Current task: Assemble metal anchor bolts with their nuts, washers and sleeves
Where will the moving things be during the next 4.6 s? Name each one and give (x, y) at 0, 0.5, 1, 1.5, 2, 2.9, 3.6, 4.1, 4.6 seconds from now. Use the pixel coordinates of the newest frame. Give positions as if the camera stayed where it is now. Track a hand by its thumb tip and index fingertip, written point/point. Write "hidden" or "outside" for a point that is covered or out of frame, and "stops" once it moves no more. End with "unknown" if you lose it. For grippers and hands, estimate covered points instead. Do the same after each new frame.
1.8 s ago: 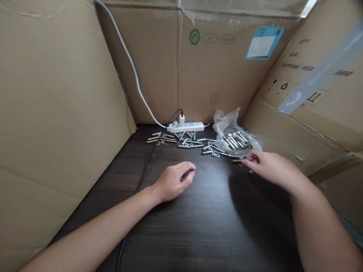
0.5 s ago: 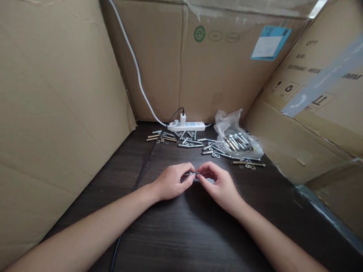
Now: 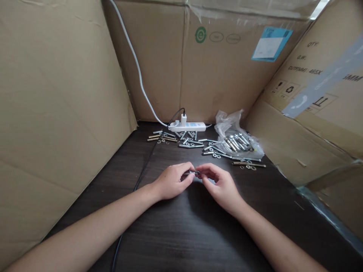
silver sleeve anchor bolt: (190, 173) (189, 174) (189, 174) (192, 176) (193, 177) stops
left hand: (194, 175)/(195, 176) (193, 175)/(195, 177) (194, 175)/(196, 175) (195, 181)/(197, 176) (197, 182)/(198, 177) stops
right hand: (202, 177)/(196, 171) (199, 177)/(193, 172) (199, 178)/(194, 170) (199, 175)/(203, 184) (205, 173)/(204, 179) (203, 176)/(204, 179) (203, 173)/(205, 185) (199, 177)/(202, 187) (200, 178)/(203, 183)

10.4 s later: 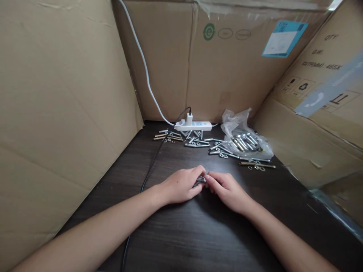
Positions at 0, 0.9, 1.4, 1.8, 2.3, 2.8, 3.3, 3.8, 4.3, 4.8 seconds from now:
silver sleeve anchor bolt: (200, 181) (199, 180) (199, 180) (200, 181) (200, 181) (200, 180) (200, 181) (200, 182) (199, 180) (204, 170)
silver hex nut: (205, 180) (204, 179) (204, 180) (205, 180) (204, 181) (204, 180) (205, 181) (204, 181) (204, 180) (214, 171)
left hand: (203, 186)/(205, 180) (203, 186)/(204, 180) (203, 187)/(206, 181) (204, 187)/(205, 181) (203, 187)/(205, 181) (203, 187)/(205, 181) (203, 187)/(206, 182) (203, 188)/(205, 183) (202, 186)/(205, 181) (198, 166)/(193, 176)
right hand: (206, 177)/(209, 189) (205, 182)/(205, 185) (203, 181)/(208, 188) (205, 178)/(210, 191) (205, 178)/(208, 189) (204, 179)/(208, 188) (205, 178)/(209, 189) (205, 178)/(208, 189) (204, 179)/(212, 190) (213, 166)/(216, 181)

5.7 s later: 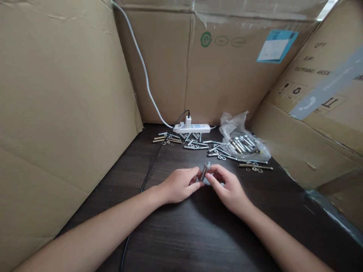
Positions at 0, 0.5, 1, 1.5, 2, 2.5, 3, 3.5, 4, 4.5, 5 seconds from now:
silver sleeve anchor bolt: (204, 173) (203, 174) (253, 136) (249, 141) hidden hidden hidden hidden hidden hidden hidden
silver hex nut: (208, 164) (202, 166) (250, 131) hidden hidden hidden hidden hidden hidden hidden hidden
silver sleeve anchor bolt: (196, 148) (196, 148) (196, 148) (196, 148) (196, 148) (196, 148) (196, 148) (192, 150) (201, 139) (195, 161) (192, 160)
left hand: (204, 185)/(199, 184) (203, 185)/(201, 190) (199, 182)/(194, 189) (197, 178)/(193, 185) (197, 180)/(193, 185) (197, 180)/(193, 186) (196, 179)/(193, 184) (195, 180)/(192, 185) (195, 179)/(192, 184) (191, 171)/(192, 176) (192, 165)/(192, 162)
right hand: (208, 175)/(205, 175) (206, 177)/(206, 177) (250, 139)/(252, 139) (250, 143)/(250, 142) (204, 149)/(204, 150) (219, 151)/(218, 152) (204, 151)/(203, 149) (197, 152)/(197, 151) (200, 147)/(200, 147) (195, 163)/(195, 163) (194, 167)/(193, 166)

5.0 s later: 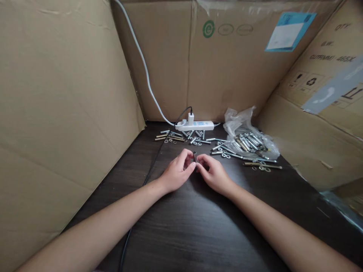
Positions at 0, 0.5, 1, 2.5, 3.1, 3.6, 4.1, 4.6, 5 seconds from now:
silver sleeve anchor bolt: (195, 158) (195, 160) (197, 162) (197, 162) (207, 161) (207, 164) (206, 162) stops
flat metal washer: (195, 144) (195, 144) (195, 144) (195, 144) (195, 144) (189, 157) (191, 158) (194, 159) (196, 160)
split lock washer: (200, 144) (200, 144) (200, 144) (200, 151) (190, 159) (190, 159) (190, 159) hidden hidden
left hand: (194, 163)/(194, 160) (194, 164)/(195, 162) (193, 169)/(192, 170) (195, 149)/(199, 151) (185, 156)/(189, 154) (190, 158)/(189, 158) (190, 154)/(189, 158) (197, 158)/(195, 161) (197, 159)/(197, 160)
right hand: (197, 165)/(196, 164) (196, 168)/(194, 168) (199, 170)/(196, 165) (193, 168)/(193, 167) (202, 168)/(202, 168) (201, 167)/(202, 168) (202, 165)/(200, 165) (200, 167)/(200, 168) (201, 166)/(197, 166)

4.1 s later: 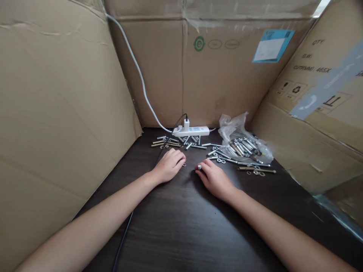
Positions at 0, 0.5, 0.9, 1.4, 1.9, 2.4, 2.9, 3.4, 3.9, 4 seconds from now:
flat metal washer: (187, 164) (189, 165) (192, 167) (193, 161) (194, 163) (196, 168) (200, 170) stops
split lock washer: (184, 165) hidden hidden hidden hidden hidden (185, 165) (190, 167) (196, 169) (195, 169)
left hand: (185, 160)/(184, 164) (191, 165)/(190, 168) (191, 165)/(192, 166) (188, 163)/(193, 160) (191, 164)/(193, 162) (193, 171)/(195, 169) (184, 165)/(185, 163) (187, 163)/(186, 164) (194, 169)/(194, 170) (194, 169)/(194, 168)

